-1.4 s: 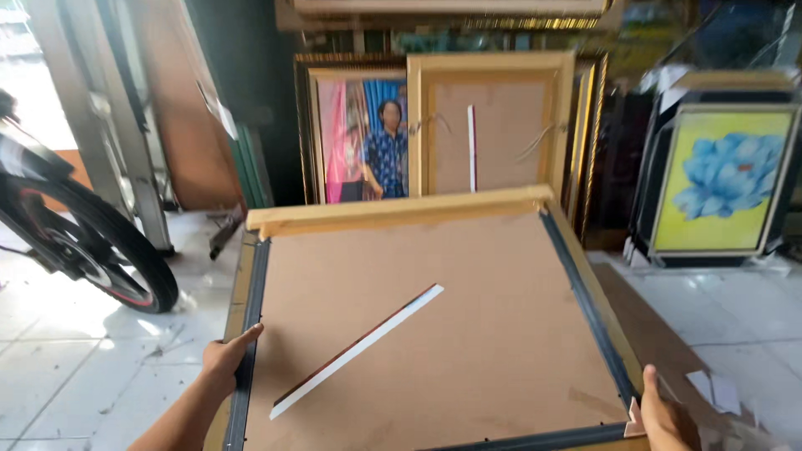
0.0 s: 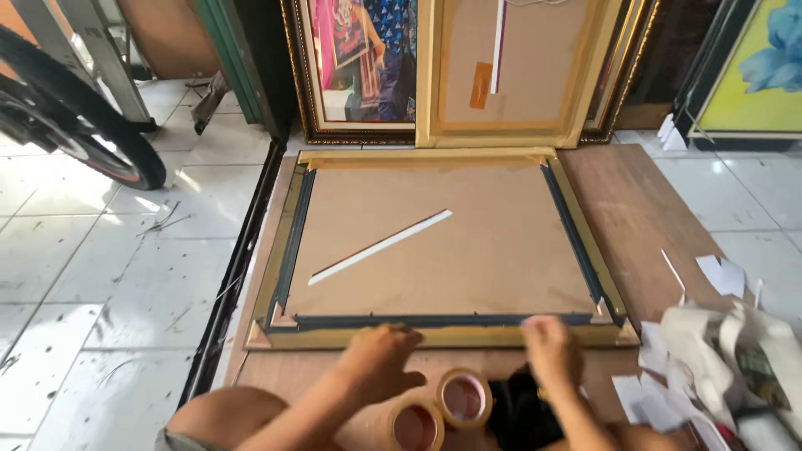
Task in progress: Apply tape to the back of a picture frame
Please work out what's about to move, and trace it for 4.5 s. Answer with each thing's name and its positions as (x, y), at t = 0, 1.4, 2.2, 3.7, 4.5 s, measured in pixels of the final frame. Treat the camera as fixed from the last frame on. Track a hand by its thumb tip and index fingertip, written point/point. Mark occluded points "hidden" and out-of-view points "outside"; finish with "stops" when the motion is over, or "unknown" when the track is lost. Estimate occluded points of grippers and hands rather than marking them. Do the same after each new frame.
brown packing tape roll: (464, 397) (464, 397) (466, 383) (315, 301) (329, 299)
tan tape roll with red core: (415, 426) (435, 349) (392, 408) stops
left hand: (423, 379)/(420, 336) (435, 361)/(431, 359) (443, 420)/(467, 370) (309, 324)/(300, 279) (329, 309)/(319, 295)
right hand: (538, 319)/(538, 322) (450, 347)/(453, 317) (474, 348)/(469, 368) (633, 301)/(633, 307) (614, 310)/(618, 318)

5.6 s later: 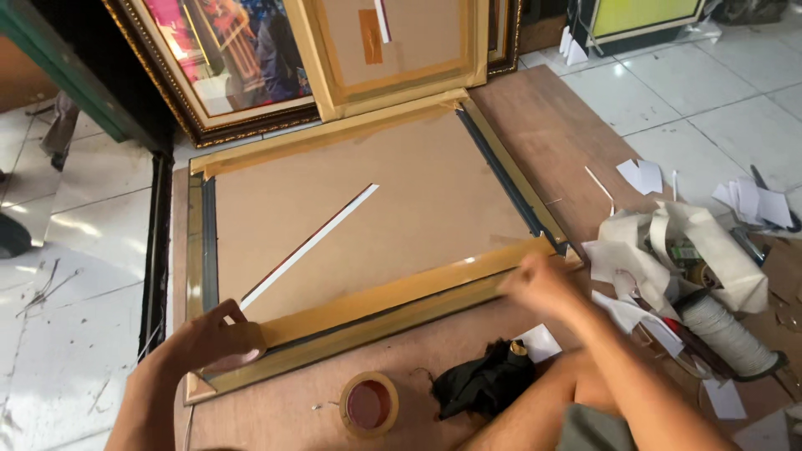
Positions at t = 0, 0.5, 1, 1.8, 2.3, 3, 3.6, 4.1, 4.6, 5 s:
brown packing tape roll: (236, 346) (247, 343) (255, 339) (253, 345) (227, 343) (128, 383) (154, 375) (151, 368) (158, 367) (156, 376)
black cloth: (484, 381) (506, 303) (365, 310) (519, 260) (454, 285) (452, 290) (433, 297) (196, 374) (194, 367) (425, 307)
left hand: (242, 343)/(241, 327) (286, 345)/(261, 326) (283, 346)/(263, 325) (277, 342)/(263, 322) (265, 347)/(250, 321) (152, 361)/(145, 352) (180, 356)/(167, 335) (187, 351)/(176, 328) (178, 343)/(178, 337) (186, 346)/(136, 335)
right hand: (518, 279)/(524, 274) (515, 296)/(510, 281) (358, 337)/(357, 312) (513, 282)/(512, 238) (455, 304)/(453, 265) (457, 300)/(456, 261) (438, 306)/(439, 266) (210, 398)/(189, 365) (209, 385)/(206, 341) (423, 313)/(427, 278)

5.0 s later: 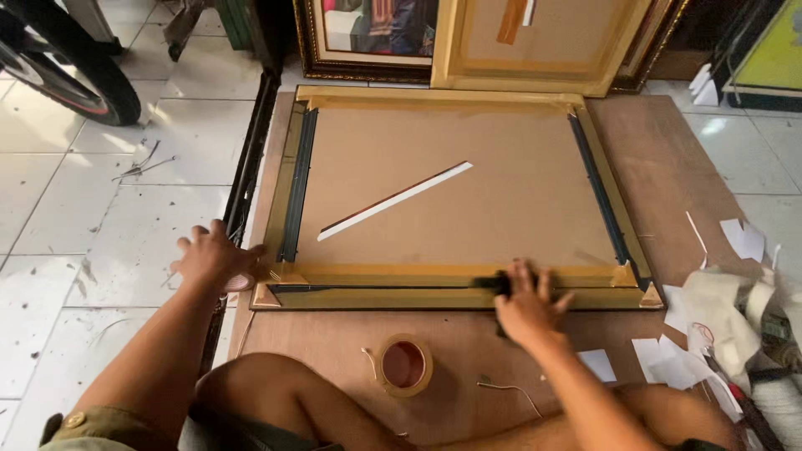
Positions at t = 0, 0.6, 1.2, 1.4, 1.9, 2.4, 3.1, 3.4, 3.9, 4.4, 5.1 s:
brown packing tape roll: (238, 272) (231, 254) (244, 252) (249, 260) (243, 261) (240, 255) (235, 251) (209, 233) (217, 242) (263, 226) (452, 290)
black cloth: (504, 293) (329, 302) (363, 273) (448, 244) (448, 244) (448, 244) (448, 244) (448, 244) (448, 244) (422, 258) (468, 374)
small metal cutting blade: (479, 378) (479, 378) (479, 378) (479, 378) (477, 375) (345, 281) (279, 267) (311, 335) stops
left hand: (271, 254)/(229, 229) (260, 256)/(207, 233) (272, 255)/(223, 229) (274, 260)/(232, 236) (263, 260)/(219, 238) (265, 254)/(219, 232) (264, 247)/(217, 229) (237, 227)/(186, 225) (239, 234)/(190, 239) (280, 224)/(267, 246) (461, 331)/(435, 317)
right hand: (494, 299)/(504, 268) (344, 315)/(334, 279) (376, 273)/(364, 245) (491, 238)/(510, 210) (477, 387)/(475, 375) (339, 286)/(339, 282) (277, 264)/(278, 263) (279, 313)/(280, 310) (271, 295)/(266, 266) (409, 288)/(419, 267) (485, 291)/(467, 259)

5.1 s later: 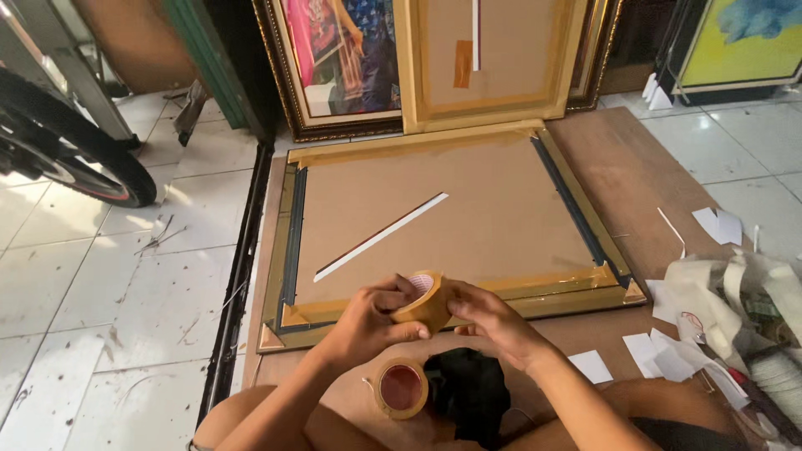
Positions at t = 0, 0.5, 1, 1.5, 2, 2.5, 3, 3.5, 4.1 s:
brown packing tape roll: (421, 302) (387, 311) (264, 324) (271, 315) (277, 321) (274, 322) (272, 322) (281, 319) (284, 320)
black cloth: (467, 392) (467, 392) (467, 392) (467, 392) (467, 392) (467, 392) (467, 392) (482, 360) (428, 290)
left hand: (429, 335)/(408, 327) (412, 354)/(405, 311) (262, 348)/(253, 318) (289, 308)/(264, 314) (297, 305)/(270, 318) (294, 306)/(266, 318) (279, 307)/(261, 313) (298, 309)/(266, 313) (307, 310)/(271, 313)
right hand: (448, 298)/(436, 275) (467, 286)/(465, 292) (629, 274)/(630, 278) (636, 277)/(644, 282) (634, 275)/(640, 281) (640, 283)/(647, 277) (608, 283)/(613, 270) (511, 346)/(493, 349) (393, 336)/(410, 312)

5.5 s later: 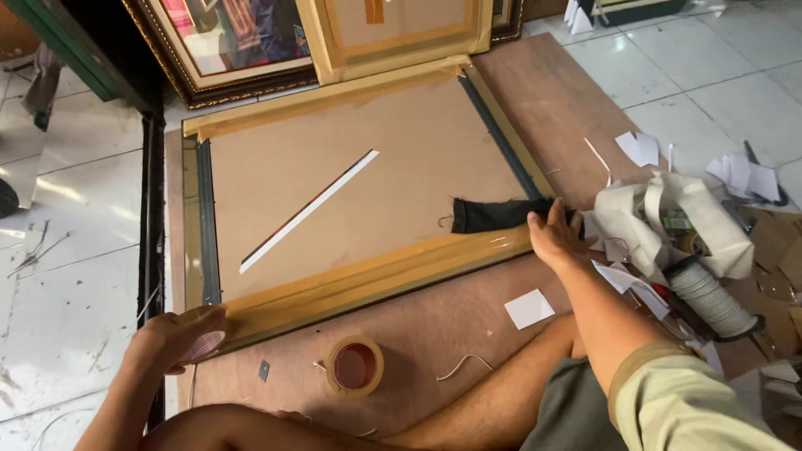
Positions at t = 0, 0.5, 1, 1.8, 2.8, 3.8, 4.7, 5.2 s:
brown packing tape roll: (200, 333) (202, 331) (199, 332) (201, 334) (132, 361) (21, 344) (68, 370) (77, 368)
black cloth: (508, 215) (606, 211) (557, 230) (459, 291) (343, 297) (372, 276) (354, 278) (354, 278)
left hand: (224, 309)/(197, 340) (220, 309)/(198, 336) (218, 307)/(193, 333) (221, 315)/(195, 325) (157, 339)/(154, 337) (46, 339)/(0, 292) (103, 353)/(25, 344) (108, 350)/(40, 342)
right hand: (535, 214)/(564, 203) (650, 197)/(668, 179) (563, 229)/(555, 208) (432, 281)/(423, 258) (336, 313)/(319, 288) (367, 291)/(377, 264) (306, 260)/(300, 240) (251, 291)/(259, 297)

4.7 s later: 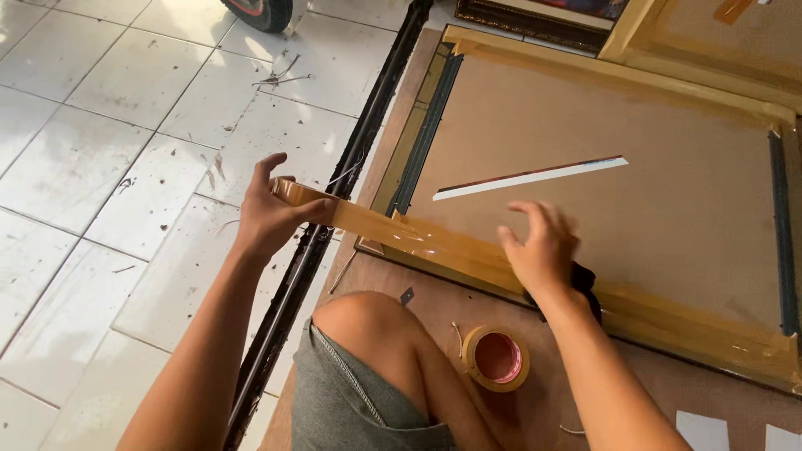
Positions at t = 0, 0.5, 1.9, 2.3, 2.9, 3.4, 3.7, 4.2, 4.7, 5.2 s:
brown packing tape roll: (298, 200) (302, 202) (303, 211) (307, 215) (327, 222) (325, 218) (326, 217) (326, 220) (326, 217) (329, 214)
black cloth: (576, 291) (576, 291) (576, 291) (549, 291) (466, 267) (420, 253) (410, 251) (587, 314) (572, 301) (647, 320)
left hand: (331, 205)/(281, 158) (333, 204)/(287, 162) (333, 211)/(289, 175) (335, 214)/(290, 178) (354, 223)/(309, 178) (354, 218)/(312, 181) (354, 217)/(313, 182) (358, 218)/(313, 186) (353, 219)/(315, 189) (352, 214)/(313, 191)
right hand: (513, 231)/(524, 210) (439, 224)/(440, 233) (451, 243)/(450, 246) (506, 266)/(515, 248) (451, 294)/(450, 254) (361, 270)/(376, 233) (361, 266)/(362, 234) (539, 329)/(541, 292) (499, 294)/(525, 264) (575, 293)/(597, 272)

